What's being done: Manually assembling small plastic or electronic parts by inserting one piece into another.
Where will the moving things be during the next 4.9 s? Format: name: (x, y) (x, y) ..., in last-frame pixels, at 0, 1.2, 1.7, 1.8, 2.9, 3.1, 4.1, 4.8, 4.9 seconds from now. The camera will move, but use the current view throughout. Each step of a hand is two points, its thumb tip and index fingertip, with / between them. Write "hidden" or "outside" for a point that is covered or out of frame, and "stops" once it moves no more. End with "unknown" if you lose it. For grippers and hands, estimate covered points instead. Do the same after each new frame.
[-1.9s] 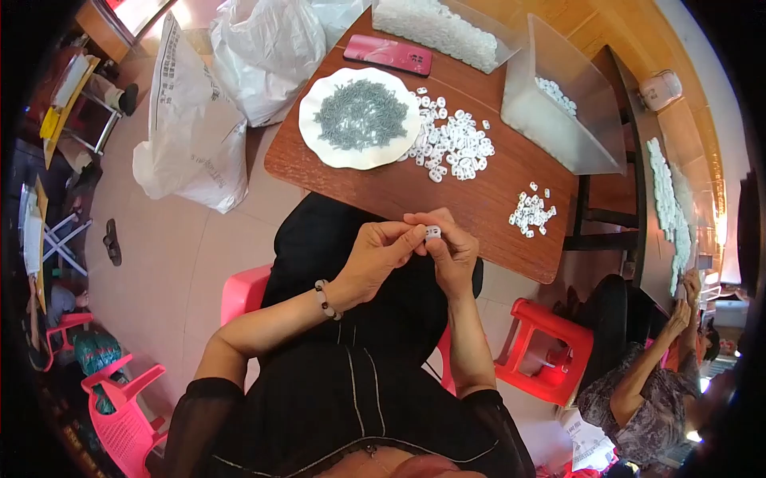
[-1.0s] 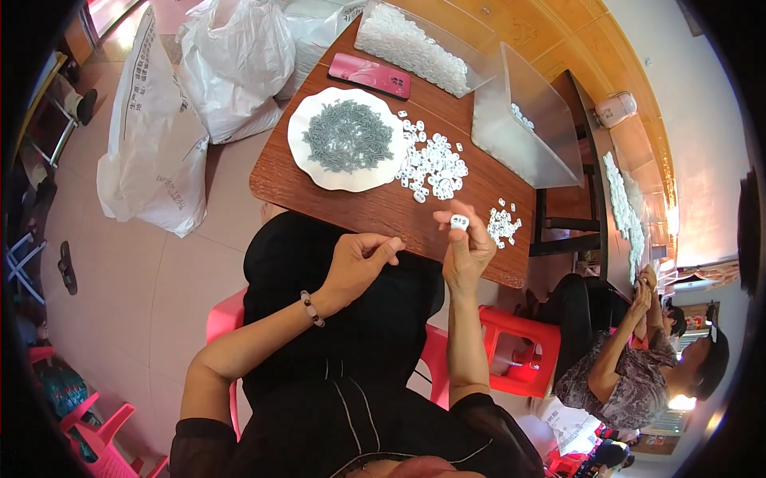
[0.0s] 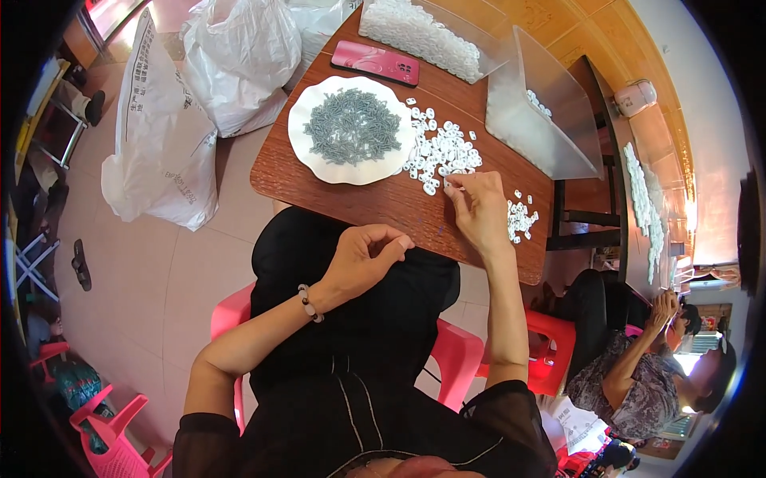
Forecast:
small white plastic insert: hidden (442, 186) (415, 221) (413, 222) (407, 240) (414, 237) (411, 231) (417, 213) (420, 201)
left hand: (407, 245)/(409, 250) (403, 241)/(406, 238) (398, 233)/(402, 229) (399, 233)/(403, 230) (396, 230)/(392, 228) (367, 192)/(366, 179) (331, 145)/(319, 141) (352, 130)/(345, 136) (356, 132)/(353, 140)
right hand: (456, 187)/(457, 180) (446, 192)/(449, 180) (425, 218)/(416, 220) (423, 221)/(413, 222) (408, 245)/(416, 243) (415, 242)/(422, 242) (413, 237)/(419, 235) (418, 218)/(422, 217) (418, 207)/(420, 208)

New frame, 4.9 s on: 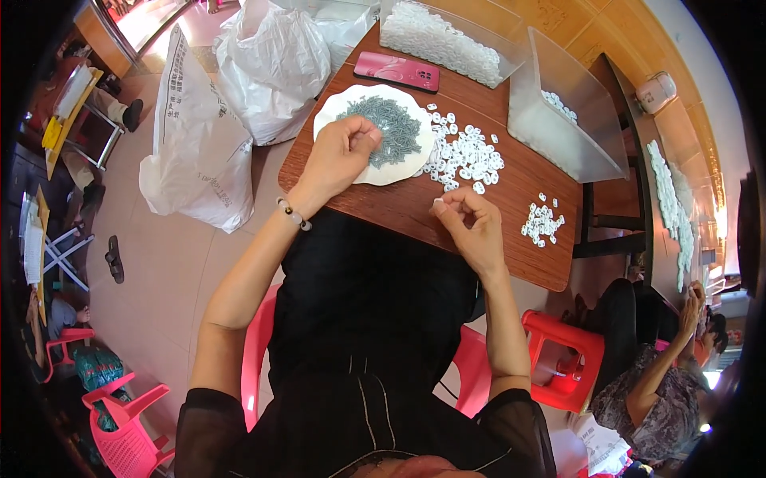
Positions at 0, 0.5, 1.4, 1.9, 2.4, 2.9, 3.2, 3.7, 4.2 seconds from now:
small white plastic insert: (438, 201) (422, 194) hidden hidden hidden (421, 191) (421, 191) (427, 193) (446, 229)
small metal spring: hidden hidden (385, 154) (398, 171) (410, 189) (438, 233) stops
left hand: (377, 136)/(375, 143) (384, 149)/(383, 148) (381, 155)/(383, 158) (365, 151)/(370, 155) (409, 190)/(412, 198) (435, 231)/(435, 238) (431, 237)/(428, 241) (428, 232)/(425, 237) (431, 230)/(430, 233)
right hand: (437, 206)/(440, 208) (426, 200)/(432, 197) (391, 158)/(392, 159) (394, 158)/(399, 156) (417, 194)/(421, 190) (445, 227)/(449, 222) (431, 201)/(433, 190) (434, 197)/(441, 197) (449, 234)/(449, 232)

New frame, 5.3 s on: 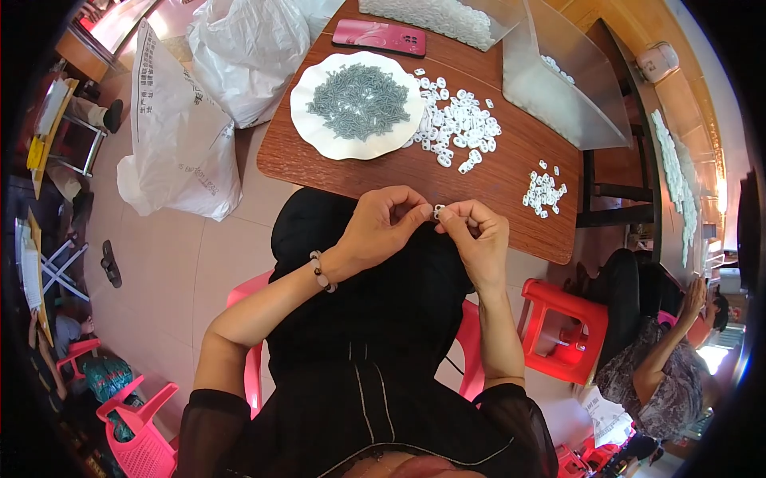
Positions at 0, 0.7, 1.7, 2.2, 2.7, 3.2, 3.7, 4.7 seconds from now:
small white plastic insert: (439, 212) (436, 215) (436, 210) (439, 210) (435, 213) (447, 208) (493, 203) (500, 201)
small metal spring: (432, 212) (430, 215) (429, 209) (432, 210) (429, 213) (437, 208) (482, 200) (489, 197)
white oval plastic housing: hidden hidden hidden hidden hidden hidden (446, 158) (471, 139)
left hand: (429, 211)/(425, 214) (427, 216)/(422, 217) (425, 205)/(424, 213) (426, 210)/(426, 212) (425, 211)/(424, 213) (420, 201)/(425, 205) (453, 163)/(454, 152) (472, 146)/(472, 133)
right hand: (446, 212)/(442, 215) (441, 216)/(440, 220) (442, 213)/(438, 215) (444, 213)/(440, 215) (440, 214)/(437, 215) (452, 211)/(449, 213) (495, 206)/(489, 209) (502, 202)/(495, 206)

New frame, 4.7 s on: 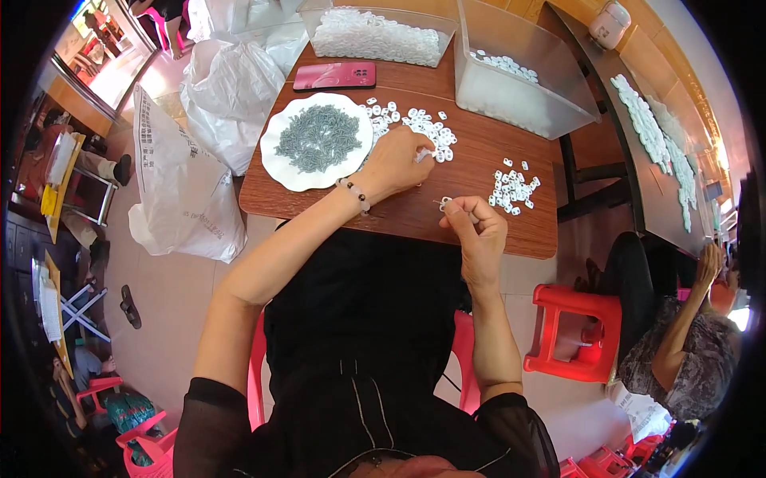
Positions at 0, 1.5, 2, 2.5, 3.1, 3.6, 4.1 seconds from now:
small white plastic insert: (446, 203) (429, 212) (425, 215) (423, 216) (417, 217) (416, 229) (414, 229)
small metal spring: (438, 202) (420, 211) (417, 214) (416, 216) hidden hidden hidden
white oval plastic housing: (425, 153) (407, 209) (407, 210) (407, 211) (409, 215) (410, 224) (408, 224)
left hand: (426, 159)/(426, 147) (399, 207)/(406, 210) (398, 208)/(405, 214) (399, 210)/(405, 212) (402, 215)/(408, 215) (399, 218)/(407, 226) (397, 216)/(407, 229)
right hand: (451, 205)/(446, 210) (435, 212)/(431, 220) (428, 216)/(430, 221) (425, 218)/(429, 222) (419, 222)/(422, 223) (412, 235)/(402, 208) (414, 236)/(401, 210)

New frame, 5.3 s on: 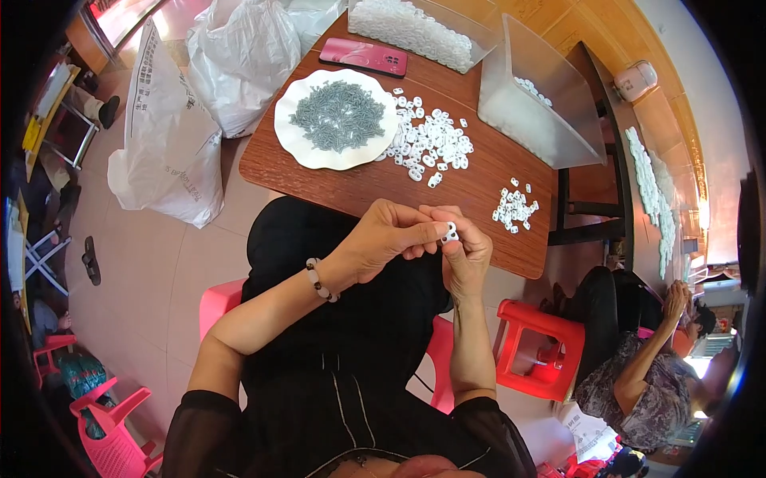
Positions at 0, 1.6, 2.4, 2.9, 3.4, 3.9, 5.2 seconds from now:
left hand: (442, 226)/(440, 241) (437, 235)/(438, 249) (441, 228)/(445, 242) (440, 231)/(442, 243) (437, 224)/(441, 235) (440, 229)/(442, 239) (424, 206)/(428, 227)
right hand: (451, 245)/(433, 211) (449, 249)/(431, 225) (457, 247)/(433, 208) (461, 243)/(430, 217) (469, 247)/(438, 203) (455, 237)/(432, 216) (559, 99)/(565, 100)

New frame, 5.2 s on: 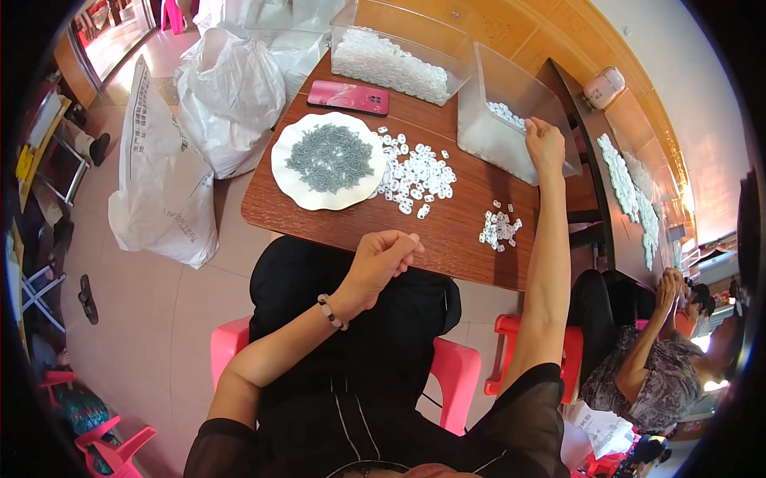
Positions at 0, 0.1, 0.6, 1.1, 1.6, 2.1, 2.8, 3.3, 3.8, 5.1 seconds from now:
small white plastic insert: hidden hidden hidden (426, 209) (441, 209) (437, 222) (418, 215) hidden hidden hidden
small metal spring: hidden hidden hidden hidden hidden hidden hidden (353, 168) (350, 166) (400, 216)
left hand: (414, 236)/(419, 254) (412, 234)/(418, 251) (410, 235)/(416, 251) (411, 236)/(417, 252) (410, 231)/(410, 231) (336, 177)/(330, 172) (336, 154)/(331, 156) (347, 161)/(343, 162) (347, 160)/(344, 162) (397, 210)/(396, 222)
right hand: (530, 119)/(535, 119) (527, 120)/(532, 119) (436, 213)/(435, 203) (432, 209)/(432, 201) (439, 213)/(444, 209) (438, 225)/(440, 216) (427, 216)/(423, 211) (358, 171)/(359, 168) (356, 166)/(356, 170) (405, 219)/(408, 218)

